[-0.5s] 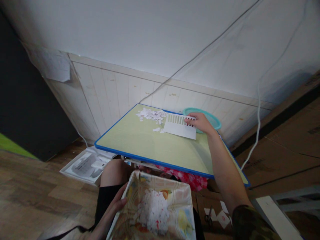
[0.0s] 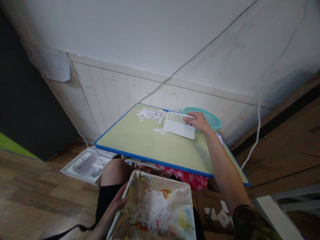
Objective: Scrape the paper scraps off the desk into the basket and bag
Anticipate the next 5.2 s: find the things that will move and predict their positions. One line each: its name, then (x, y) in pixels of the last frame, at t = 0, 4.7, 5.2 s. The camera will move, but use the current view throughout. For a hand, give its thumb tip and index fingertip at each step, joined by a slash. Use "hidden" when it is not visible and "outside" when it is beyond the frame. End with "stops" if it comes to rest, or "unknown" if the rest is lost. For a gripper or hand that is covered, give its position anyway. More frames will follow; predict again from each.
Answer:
white slotted plastic scraper: (179, 125) (188, 130) (180, 134)
right hand: (184, 119)/(186, 121) (195, 128)/(196, 130) (186, 131)/(187, 133)

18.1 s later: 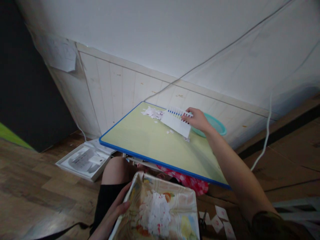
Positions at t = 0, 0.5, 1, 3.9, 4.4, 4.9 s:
white slotted plastic scraper: (177, 123) (189, 129) (195, 133) (173, 115) (182, 122) (193, 127)
basket lined with a patterned bag: hidden hidden (159, 212) (153, 193) (154, 198) (157, 208)
pile of white paper scraps: (153, 113) (153, 113) (153, 113) (156, 112) (159, 113) (162, 115)
right hand: (183, 117)/(184, 117) (193, 124)/(195, 123) (200, 129)/(202, 129) (177, 115)/(177, 116) (186, 119)/(186, 121) (200, 123)/(199, 124)

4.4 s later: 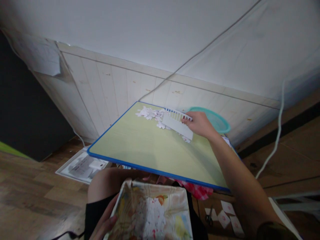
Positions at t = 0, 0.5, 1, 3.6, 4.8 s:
white slotted plastic scraper: (178, 124) (191, 129) (187, 129) (182, 134) (208, 136)
basket lined with a patterned bag: (151, 215) (154, 231) hidden outside hidden
left hand: (115, 208)/(123, 191) (119, 203)/(128, 188) unknown
right hand: (183, 120)/(183, 122) (199, 124)/(198, 124) (194, 126)/(193, 126) (190, 130)/(188, 128) (213, 132)/(211, 129)

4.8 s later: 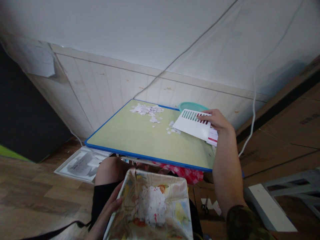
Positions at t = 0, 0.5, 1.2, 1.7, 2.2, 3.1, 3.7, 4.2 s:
white slotted plastic scraper: (193, 124) (179, 124) (179, 120) (173, 123) (172, 124) (174, 122) (171, 123) (171, 123)
right hand: (196, 119)/(195, 118) (186, 118)/(184, 117) (185, 116)/(185, 116) (179, 117)/(178, 117) (177, 119)/(178, 119) (179, 117)/(179, 117) (177, 119)/(177, 119) (177, 118)/(176, 118)

